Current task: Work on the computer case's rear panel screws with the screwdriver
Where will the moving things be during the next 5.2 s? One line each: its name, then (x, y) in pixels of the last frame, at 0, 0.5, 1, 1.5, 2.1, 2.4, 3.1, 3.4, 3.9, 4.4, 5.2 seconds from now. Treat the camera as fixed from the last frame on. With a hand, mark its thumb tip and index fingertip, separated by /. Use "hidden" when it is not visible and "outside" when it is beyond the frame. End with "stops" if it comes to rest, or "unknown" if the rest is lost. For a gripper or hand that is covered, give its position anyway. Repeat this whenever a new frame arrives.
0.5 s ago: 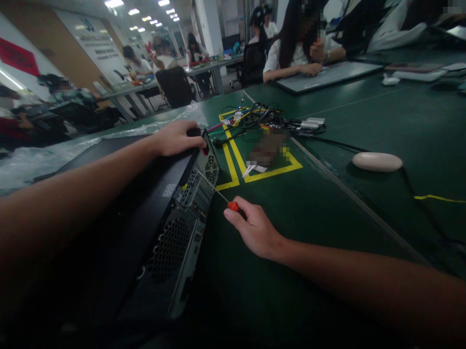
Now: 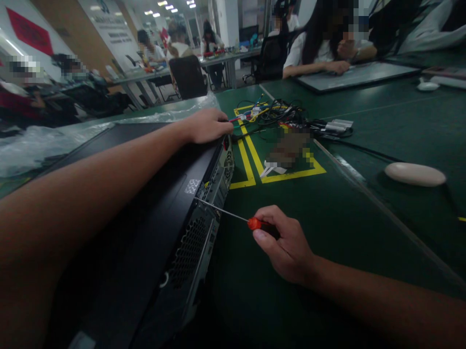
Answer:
black desktop computer case: (135, 228) (135, 228) (134, 229) (134, 225) (140, 221) stops
left hand: (233, 129)/(227, 136) (231, 129)/(227, 136) (231, 129)/(227, 136) (243, 128)/(232, 138) (240, 122)/(222, 135) stops
right hand: (254, 229)/(254, 228) (257, 231)/(257, 231) (254, 235)/(253, 234) (246, 238)/(253, 236) (243, 242)/(254, 235) (243, 238)/(254, 234) (244, 239)/(252, 234) (249, 235)/(247, 234) stops

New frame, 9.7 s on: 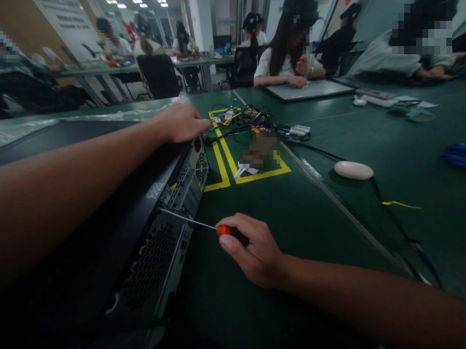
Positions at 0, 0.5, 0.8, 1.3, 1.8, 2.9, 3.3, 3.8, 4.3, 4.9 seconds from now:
right hand: (221, 237)/(217, 237) (216, 244)/(224, 234) (215, 242)/(222, 234) (218, 242)/(223, 232) (219, 242)/(218, 229) (217, 242)/(220, 232) (222, 236)/(215, 233) (219, 238)/(227, 230) stops

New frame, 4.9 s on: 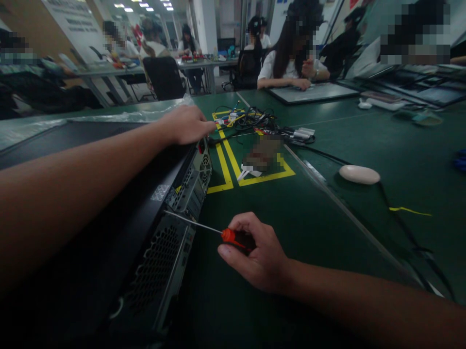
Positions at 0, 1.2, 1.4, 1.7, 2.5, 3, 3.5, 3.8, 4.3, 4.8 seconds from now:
black desktop computer case: (96, 236) (97, 234) (97, 235) (97, 234) (96, 234) (96, 234) (97, 234) (110, 230) (124, 224) (118, 226)
right hand: (221, 249)/(228, 236) (224, 243)/(226, 237) (227, 239)/(220, 239) (220, 249)/(228, 235) (221, 246)/(227, 236) (222, 245)/(226, 237) (225, 241)/(223, 233) (221, 247)/(230, 236) stops

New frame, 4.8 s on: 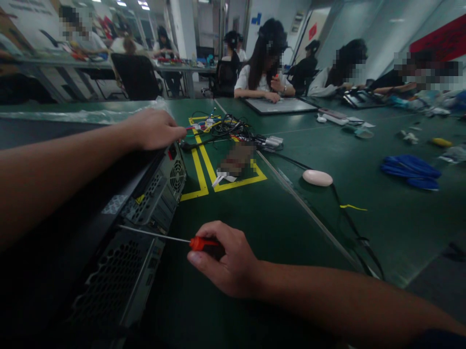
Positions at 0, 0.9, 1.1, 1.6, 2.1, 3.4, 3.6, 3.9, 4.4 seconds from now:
black desktop computer case: (62, 246) (36, 259) (35, 257) (63, 245) (74, 241) (38, 256) stops

